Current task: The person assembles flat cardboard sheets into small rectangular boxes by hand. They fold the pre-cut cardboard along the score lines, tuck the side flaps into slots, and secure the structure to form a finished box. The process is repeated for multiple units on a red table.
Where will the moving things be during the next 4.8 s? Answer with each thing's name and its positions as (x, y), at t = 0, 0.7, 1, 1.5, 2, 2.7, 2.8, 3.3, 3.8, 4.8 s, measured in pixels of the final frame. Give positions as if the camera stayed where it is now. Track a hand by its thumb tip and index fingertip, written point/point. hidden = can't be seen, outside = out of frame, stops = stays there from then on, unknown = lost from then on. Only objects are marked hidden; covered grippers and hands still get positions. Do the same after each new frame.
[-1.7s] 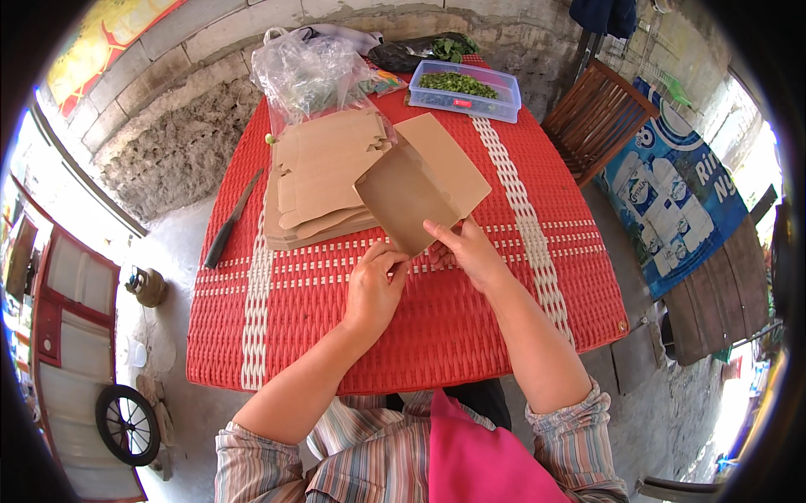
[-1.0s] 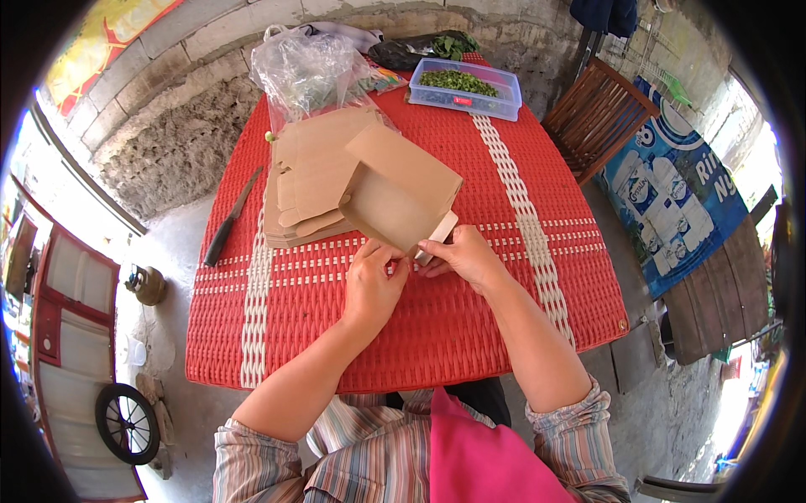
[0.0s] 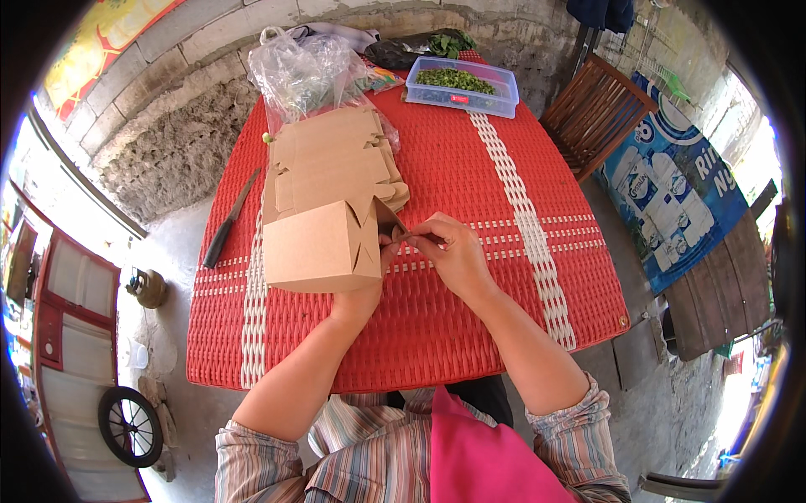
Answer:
brown cardboard box: (330, 245) (330, 247) (329, 249) (328, 248) (329, 252) (340, 256) (349, 239) (398, 225) (381, 199) (419, 188)
left hand: (395, 246)/(389, 243) (394, 249)/(389, 246) (393, 244)/(390, 239) (392, 247)/(392, 240) (397, 254)/(393, 245) (390, 251)/(393, 238) (392, 252)/(394, 235) (408, 282)/(393, 260) (361, 219)/(372, 236) (378, 242)/(337, 202)
right hand: (413, 240)/(411, 233) (412, 246)/(408, 240) (414, 245)/(409, 238) (414, 246)/(411, 238) (412, 251)/(410, 245) (412, 247)/(419, 233) (418, 246)/(425, 232) (455, 223)/(463, 224) (432, 232)/(437, 181) (464, 192)/(468, 173)

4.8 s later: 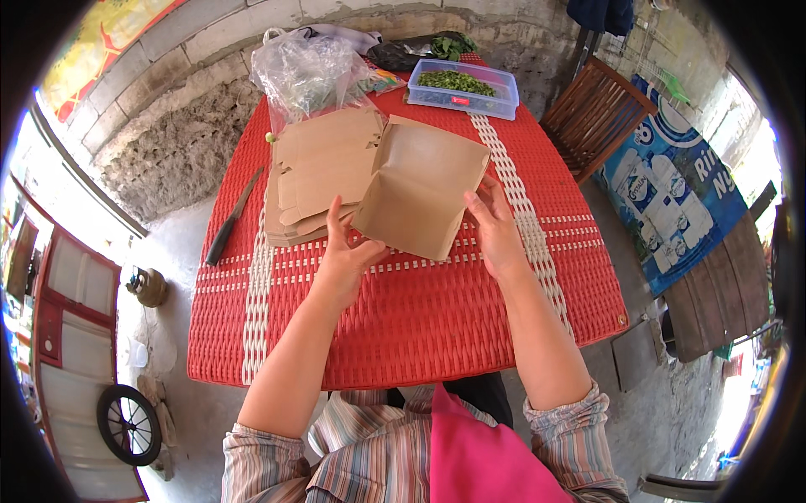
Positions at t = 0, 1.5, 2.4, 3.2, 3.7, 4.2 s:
brown cardboard box: (419, 187) (421, 230) (421, 247) (423, 253) (418, 233) (402, 203)
left hand: (378, 240)/(338, 201) (391, 287)/(387, 214) (400, 290)/(390, 216) (405, 302)/(392, 221) (395, 280)/(385, 214) (389, 258)/(369, 204)
right hand: (463, 191)/(467, 173) (440, 234)/(444, 214) (438, 231)/(443, 228) (416, 230)/(426, 233) (449, 223)/(448, 218) (429, 236)/(433, 220)

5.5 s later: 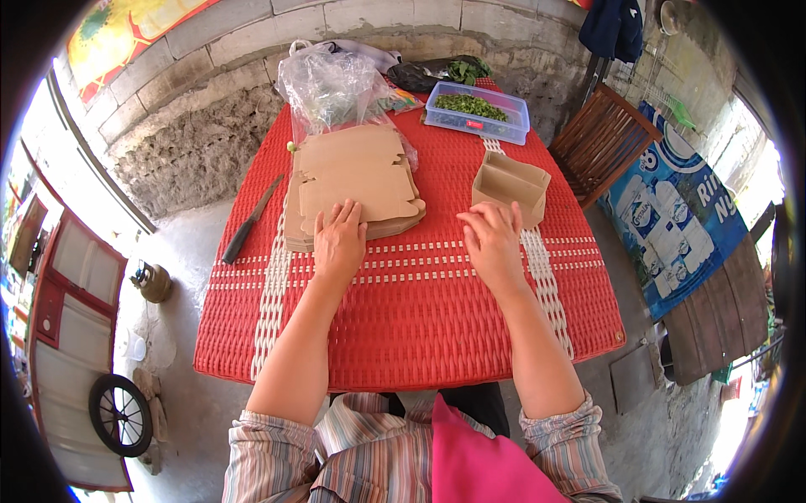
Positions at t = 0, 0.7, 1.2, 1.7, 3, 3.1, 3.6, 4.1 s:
pre-cut brown cardboard sheet: (356, 175) (393, 208) (402, 212) (398, 211) (412, 215) (417, 209) (414, 197) (416, 196)
left hand: (360, 226)/(355, 205) (411, 279)/(412, 275) (396, 284)/(393, 279) (390, 295)/(390, 275) (365, 284)/(371, 270) (360, 271)/(368, 259) (363, 260)/(369, 248) (377, 250)/(380, 239)
right hand: (468, 229)/(463, 217) (441, 272)/(433, 264) (435, 266)/(433, 263) (429, 306)/(412, 295) (454, 279)/(452, 264) (454, 275)/(456, 263) (461, 256)/(460, 242) (463, 248)/(464, 234)

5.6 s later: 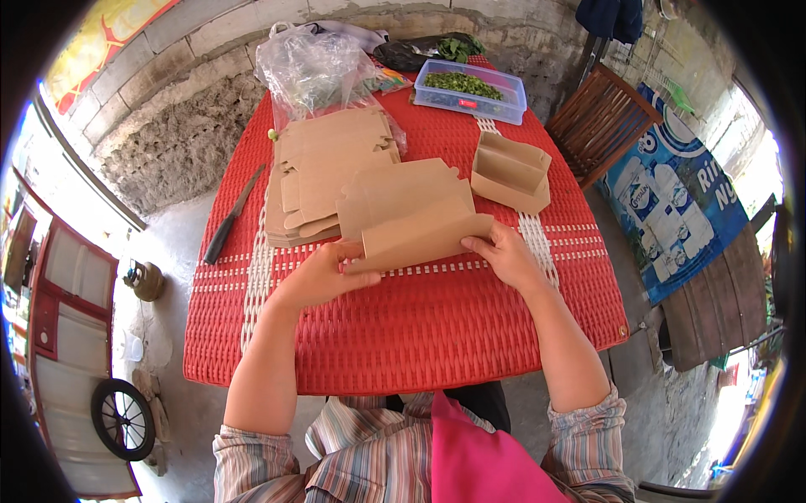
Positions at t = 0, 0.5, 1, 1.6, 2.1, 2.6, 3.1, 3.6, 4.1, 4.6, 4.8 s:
pre-cut brown cardboard sheet: (409, 216) (409, 214) (408, 221) (401, 229) (406, 228) (407, 229) (404, 228) (408, 230) (425, 239) (426, 233) (423, 240)
left hand: (376, 278)/(367, 256) (376, 251)/(364, 210) (376, 261)/(359, 217) (371, 276)/(336, 216) (383, 298)/(392, 279) (390, 311)/(388, 305) (369, 295)/(369, 292) (356, 246)/(347, 230) (358, 264)/(367, 236) (382, 280)/(381, 265) (387, 265)/(380, 246)
right hand: (463, 240)/(458, 222) (455, 228)/(469, 187) (453, 241)/(467, 191) (452, 256)/(440, 227) (438, 286)/(414, 273) (440, 283)/(431, 275) (483, 270)/(469, 262) (471, 270)/(479, 227) (480, 263)/(476, 239) (475, 277)/(469, 255) (477, 260)/(473, 245)

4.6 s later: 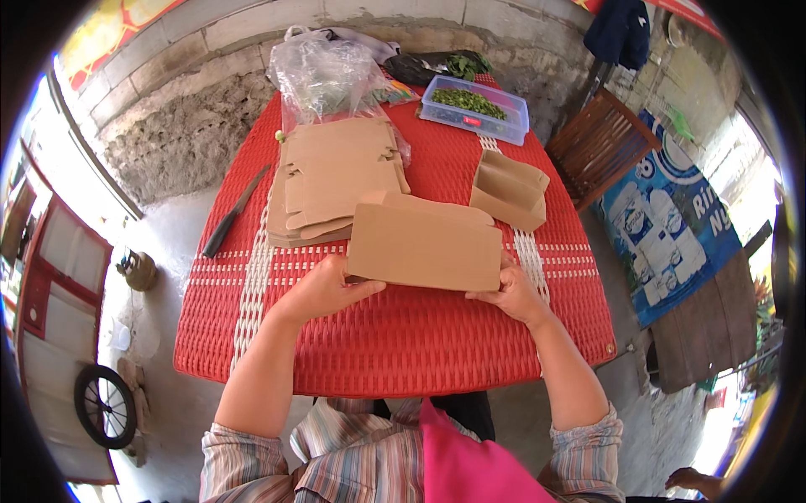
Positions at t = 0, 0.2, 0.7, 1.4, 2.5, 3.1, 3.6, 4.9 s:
pre-cut brown cardboard sheet: (424, 244) (421, 251) (415, 254) (420, 253) (413, 221) (431, 238) (420, 239) (414, 243)
left hand: (380, 286)/(379, 272) (385, 273)/(379, 254) (384, 279)/(366, 225) (400, 298)/(380, 233) (360, 252)/(370, 227) (380, 261)/(347, 200) (388, 271)/(342, 208) (380, 306)/(383, 238)
right hand: (469, 290)/(465, 269) (472, 274)/(469, 259) (464, 281)/(459, 248) (453, 305)/(419, 299) (490, 278)/(490, 238) (485, 268)/(481, 255) (464, 257)/(479, 223) (475, 295)/(462, 297)

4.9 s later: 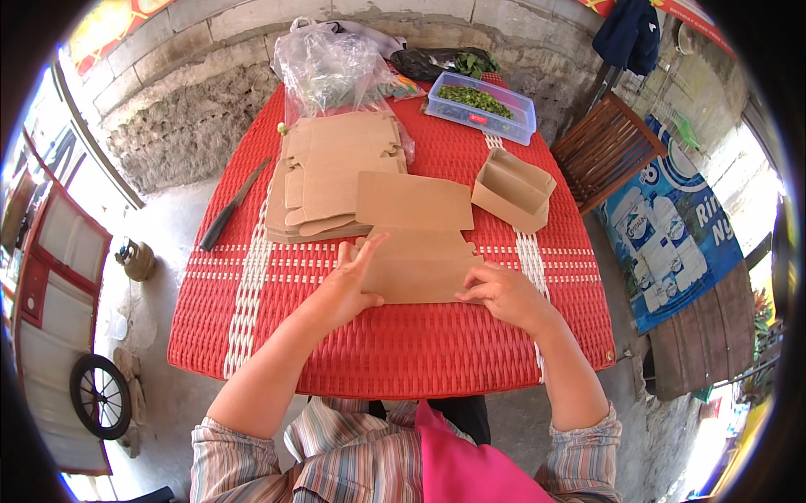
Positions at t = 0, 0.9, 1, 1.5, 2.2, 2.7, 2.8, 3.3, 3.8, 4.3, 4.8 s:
pre-cut brown cardboard sheet: (416, 241) (420, 236) (420, 227) (427, 217) (423, 220) (451, 233) (450, 234) (460, 257) stops
left hand: (379, 305)/(384, 236) (414, 300)/(425, 255) (412, 279)/(423, 241) (369, 236)/(366, 212) (383, 286)/(386, 285) (383, 294)/(387, 292) (384, 299)/(387, 296) (392, 309)/(396, 300) (395, 303)/(402, 280) (389, 312)/(387, 304) (386, 316)/(384, 305)
right hand: (476, 296)/(462, 298) (489, 255)/(486, 219) (494, 253)/(494, 206) (482, 248)/(485, 223) (522, 236)/(550, 214) (446, 300)/(426, 280) (446, 306)/(428, 291) (446, 306)/(442, 294) (441, 311)/(426, 298) (434, 303)/(418, 285) (435, 297)/(420, 277)

